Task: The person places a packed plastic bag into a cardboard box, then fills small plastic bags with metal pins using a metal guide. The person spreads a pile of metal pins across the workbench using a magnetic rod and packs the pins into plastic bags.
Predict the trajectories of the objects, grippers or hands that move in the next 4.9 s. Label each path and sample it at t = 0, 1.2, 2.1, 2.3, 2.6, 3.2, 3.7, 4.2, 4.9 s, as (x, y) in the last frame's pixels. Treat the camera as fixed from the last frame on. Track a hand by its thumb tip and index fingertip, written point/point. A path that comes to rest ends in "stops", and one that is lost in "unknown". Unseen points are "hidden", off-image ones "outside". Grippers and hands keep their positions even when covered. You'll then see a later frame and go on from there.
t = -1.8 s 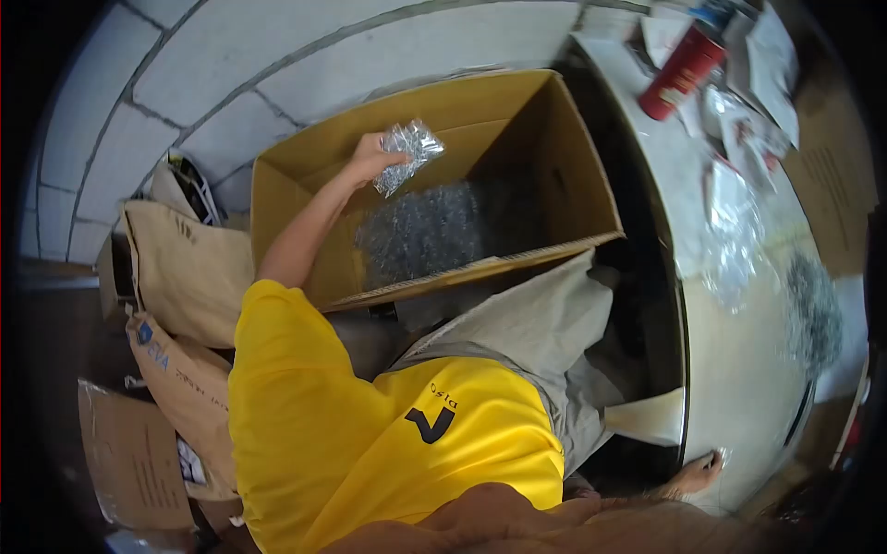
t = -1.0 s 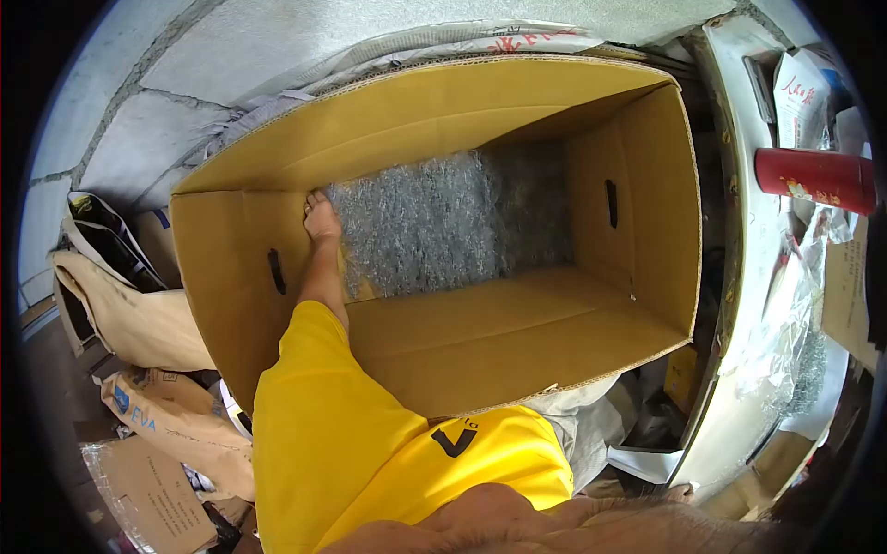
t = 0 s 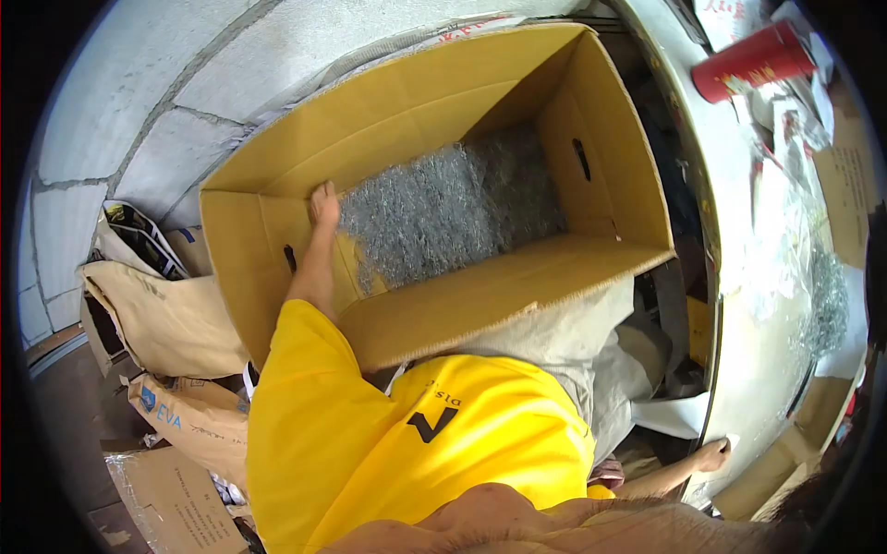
small clear plastic bag: hidden (723, 440) (744, 389) (731, 395) (729, 407) (657, 424) (653, 440) (616, 439) (604, 419)
left hand: (333, 186)/(331, 188) (735, 436)/(722, 437) (722, 396)/(747, 383) (711, 396)/(737, 388) (714, 402)/(736, 404) (666, 413)/(652, 415) (665, 433)/(665, 430) (624, 430)/(623, 429) (612, 407)/(615, 399)
right hand: (727, 440)/(727, 440) (690, 521)/(697, 525) (756, 445)/(756, 444) (760, 454)/(760, 453) (749, 452)/(748, 450) (746, 429)/(752, 437) (670, 441)/(683, 431) (625, 446)/(636, 434) (611, 431)/(616, 423)

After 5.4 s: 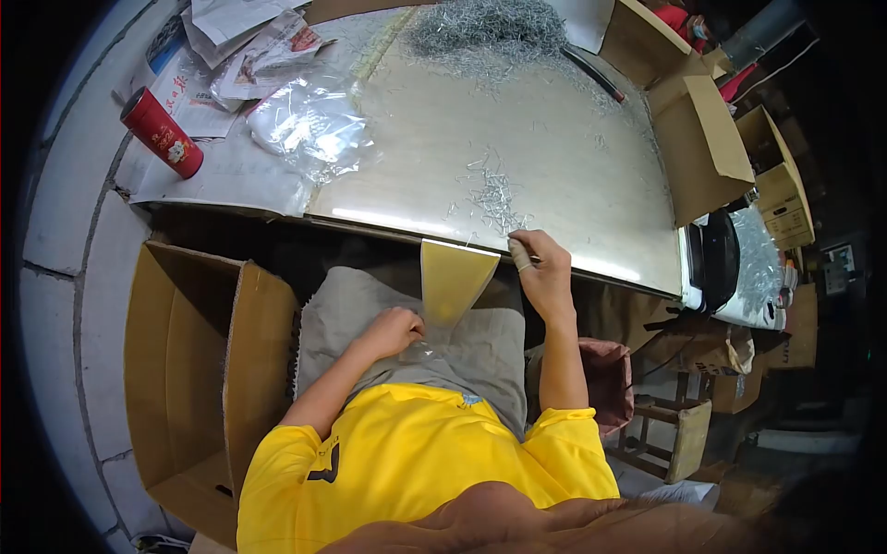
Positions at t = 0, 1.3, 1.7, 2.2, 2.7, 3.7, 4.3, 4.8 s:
small clear plastic bag: (424, 345) (435, 320) (436, 332) (432, 330) (424, 341) (670, 250) stops
left hand: (420, 338)/(419, 333) (417, 293)/(445, 304) (408, 294)/(449, 316) (440, 350)/(445, 332) (433, 313)/(452, 325) (446, 197)/(454, 195) (456, 189)/(459, 175) (391, 186)/(379, 157)
right hand: (514, 244)/(515, 236) (433, 218)/(433, 186) (494, 299)/(488, 280) (454, 329)/(448, 312) (479, 319)/(477, 303) (655, 178)/(662, 167) (532, 80)/(543, 67) (499, 156)/(511, 128)

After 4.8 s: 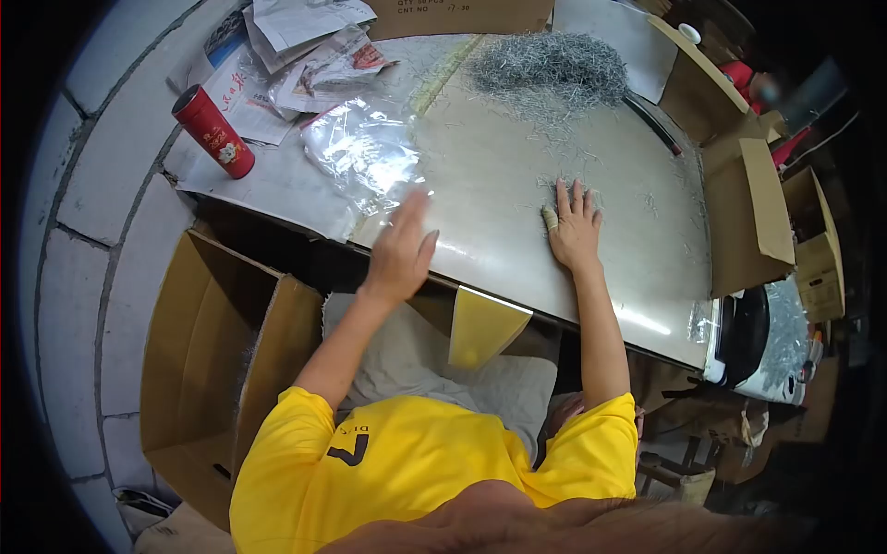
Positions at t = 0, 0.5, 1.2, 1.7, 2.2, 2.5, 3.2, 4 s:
small clear plastic bag: hidden (428, 271) (468, 356) (464, 367) (460, 372) (461, 369) (458, 377) (451, 391)
left hand: (435, 234)/(426, 203) (433, 272)/(439, 255) (468, 348)/(470, 348) (449, 364)/(441, 355) (446, 324)/(470, 337) (430, 319)/(465, 357) (458, 386)/(468, 368) (459, 383)/(464, 378)
right hand: (547, 210)/(563, 183) (545, 241)/(565, 215) (482, 352)/(487, 343) (512, 360)/(515, 354) (502, 281)/(518, 253) (519, 350)/(518, 328) (504, 338)/(505, 314) (460, 383)/(452, 365)

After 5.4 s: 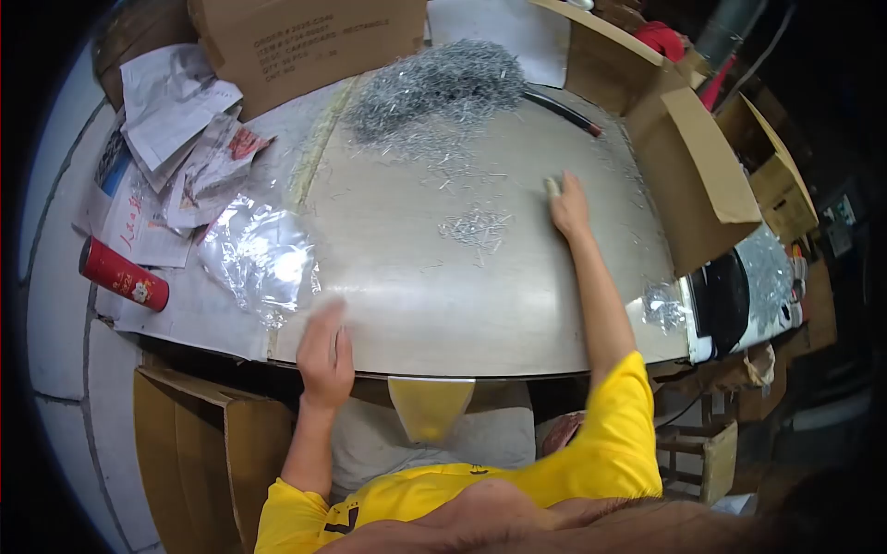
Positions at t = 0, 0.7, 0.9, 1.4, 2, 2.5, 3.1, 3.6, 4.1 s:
small clear plastic bag: hidden (346, 353) (387, 398) (415, 481) (417, 442) (428, 450) (417, 454) (428, 456) (440, 459)
left hand: (344, 331)/(335, 303) (355, 374)/(352, 368) (368, 387)/(363, 386) (421, 466)/(413, 466) (411, 427)/(405, 414) (379, 409)/(413, 431) (423, 462)/(427, 447) (424, 459)/(424, 448) (424, 435)/(436, 428)
right hand: (549, 181)/(564, 170) (461, 306)/(461, 274) (406, 404)/(408, 375) (430, 472)/(432, 469) (454, 298)/(468, 263) (454, 418)/(432, 397) (427, 469)/(428, 460) (440, 470)/(436, 456) (462, 459)/(460, 449)

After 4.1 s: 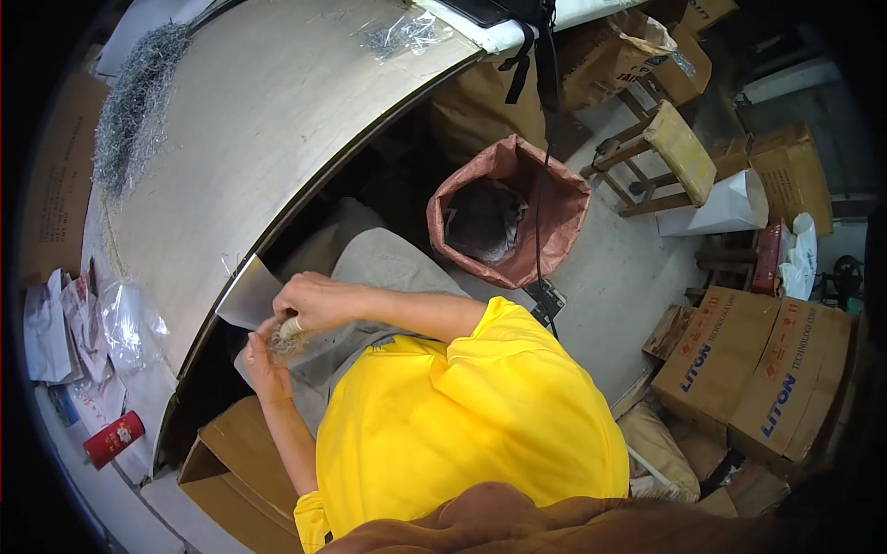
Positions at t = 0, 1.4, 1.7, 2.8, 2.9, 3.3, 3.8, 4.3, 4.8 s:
small clear plastic bag: (287, 341) (246, 354) (252, 348) (202, 270) (218, 221) (238, 189) (381, 60) (387, 47) (387, 47)
left hand: (255, 332)/(276, 317) (219, 352)/(221, 336) (220, 349)/(224, 330) (202, 349)/(203, 331) (209, 347)/(213, 332) (228, 343)/(234, 336) (257, 334)/(262, 328) (169, 323)/(168, 316) (185, 322)/(158, 318)
right hand: (293, 327)/(288, 319) (254, 362)/(234, 348) (253, 355)/(235, 344) (178, 283)/(187, 283) (194, 218)/(203, 212) (218, 181)/(223, 173) (386, 53)/(387, 41) (132, 181)/(131, 174) (160, 208)/(145, 189)

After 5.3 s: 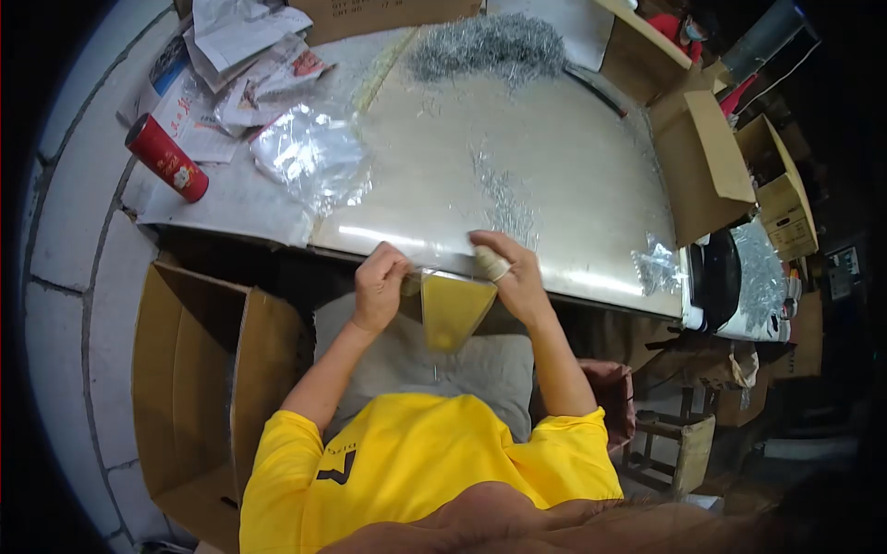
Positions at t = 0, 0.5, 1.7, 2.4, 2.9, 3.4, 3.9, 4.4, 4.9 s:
small clear plastic bag: (437, 266) (421, 384) (435, 354) (446, 370) (437, 366) (435, 364) (429, 373) (430, 370) (442, 362)
left hand: (408, 263)/(406, 266) (425, 364)/(425, 365) (410, 312)/(447, 331) (438, 371)/(457, 343) (437, 377)/(449, 358) (439, 381)/(450, 355) (437, 371)/(442, 364) (429, 336)/(446, 345) (442, 364)/(444, 334)
right hand: (478, 253)/(478, 228) (444, 381)/(442, 379) (483, 254)/(491, 224) (478, 270)/(481, 250) (450, 374)/(441, 354) (444, 373)/(448, 365) (434, 385)/(435, 371) (450, 365)/(449, 343) (444, 346)/(448, 336)

